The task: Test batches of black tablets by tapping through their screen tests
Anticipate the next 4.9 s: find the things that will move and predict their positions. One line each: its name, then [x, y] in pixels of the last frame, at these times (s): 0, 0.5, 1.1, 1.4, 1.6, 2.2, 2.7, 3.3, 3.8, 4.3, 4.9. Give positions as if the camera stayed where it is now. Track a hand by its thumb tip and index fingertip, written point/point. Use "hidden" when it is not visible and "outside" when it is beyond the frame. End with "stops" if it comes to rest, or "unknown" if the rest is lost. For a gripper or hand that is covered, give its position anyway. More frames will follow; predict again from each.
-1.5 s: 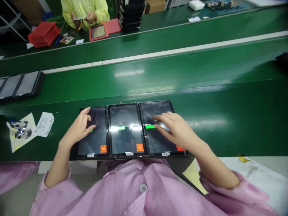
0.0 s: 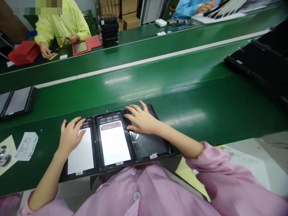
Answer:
left hand: [84, 128]/[85, 121] [82, 119]/[85, 118] [93, 109]/[92, 120] [119, 112]/[116, 112] [123, 109]/[120, 113] [117, 113]/[116, 108] [115, 114]/[116, 110] [88, 120]/[88, 116] [73, 140]/[79, 133] [77, 142]/[80, 127] [74, 143]/[80, 135]
right hand: [126, 127]/[124, 117] [147, 114]/[144, 110] [153, 95]/[143, 103] [150, 96]/[143, 107] [151, 96]/[143, 107] [154, 93]/[144, 102] [156, 98]/[143, 105] [164, 93]/[159, 91] [161, 124]/[157, 114] [124, 134]/[125, 116] [129, 143]/[128, 128]

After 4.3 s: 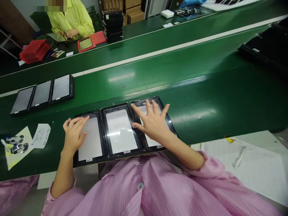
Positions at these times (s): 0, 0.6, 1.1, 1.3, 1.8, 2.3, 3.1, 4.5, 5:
left hand: [87, 130]/[89, 117] [84, 132]/[89, 125] [102, 120]/[103, 107] [100, 123]/[101, 108] [100, 124]/[100, 122] [100, 123]/[100, 120] [115, 116]/[112, 105] [78, 137]/[76, 128] [76, 156]/[72, 150]
right hand: [131, 124]/[132, 107] [136, 133]/[135, 119] [150, 125]/[148, 118] [166, 122]/[161, 118] [164, 109]/[164, 108] [164, 109]/[164, 107] [164, 108]/[163, 105] [165, 109]/[163, 106] [145, 154]/[142, 139]

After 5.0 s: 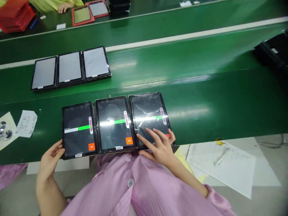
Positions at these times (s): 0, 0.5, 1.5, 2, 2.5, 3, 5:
black tray of three tablets: [115, 124] [115, 124] [115, 124] [115, 124] [115, 124] [115, 124] [144, 113]
left hand: [66, 148]/[63, 140] [91, 152]/[85, 142] [80, 155]/[72, 153] [104, 156]/[108, 151] [93, 105]/[90, 101] [93, 106]/[90, 103] unknown
right hand: [138, 150]/[137, 136] [135, 148]/[135, 137] [138, 147]/[139, 139] [142, 149]/[143, 141] [164, 96]/[161, 94] [163, 101]/[163, 99] [211, 128]/[200, 126]

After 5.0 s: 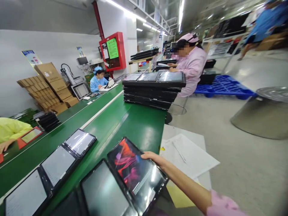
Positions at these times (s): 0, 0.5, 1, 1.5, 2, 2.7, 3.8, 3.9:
black tray of three tablets: [107, 193] [144, 132] [134, 123] stops
black tray of three tablets: [58, 166] [62, 159] [64, 155] [64, 155] [63, 192] outside stops
right hand: [141, 158]/[141, 160] [180, 143]/[179, 144] [167, 132]/[177, 130] [117, 172]/[115, 160] [126, 153]/[125, 145] [132, 167]/[133, 176] [132, 166]/[126, 174] [132, 177]/[124, 175]

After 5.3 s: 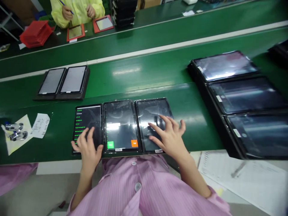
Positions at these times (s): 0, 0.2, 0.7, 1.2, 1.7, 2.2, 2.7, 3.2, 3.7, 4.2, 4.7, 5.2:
left hand: [101, 145]/[92, 129] [114, 141]/[106, 126] [115, 137]/[103, 123] [74, 142]/[74, 132] [76, 133]/[69, 114] [101, 129]/[101, 110] [91, 124]/[90, 110] [93, 119]/[94, 110] [95, 111]/[95, 106] [101, 97]/[99, 106] [133, 102]/[130, 100] [136, 104]/[135, 101]
right hand: [152, 134]/[151, 124] [157, 134]/[158, 123] [164, 135]/[168, 121] [176, 132]/[180, 114] [140, 119]/[140, 109] [123, 112]/[123, 101] [155, 106]/[151, 100] [135, 114]/[132, 104] [161, 110]/[159, 101] [167, 105]/[160, 104] [165, 89]/[160, 98] [181, 84]/[167, 99]

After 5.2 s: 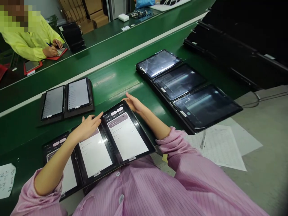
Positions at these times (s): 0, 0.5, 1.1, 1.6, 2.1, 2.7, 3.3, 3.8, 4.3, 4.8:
left hand: [99, 119]/[101, 114] [82, 123]/[86, 115] [54, 156]/[62, 148] [47, 160]/[58, 147] [57, 171]/[63, 158] [68, 136]/[72, 131] [71, 140]/[70, 133] [71, 137]/[72, 129] [95, 131]/[100, 123] [96, 133]/[102, 126]
right hand: [124, 92]/[123, 105] [119, 107]/[120, 105] [117, 133]/[117, 118] [99, 137]/[97, 122] [104, 156]/[103, 139] [135, 124]/[134, 116] [132, 116]/[132, 112] [132, 115]/[130, 110] [136, 104]/[135, 99] unknown

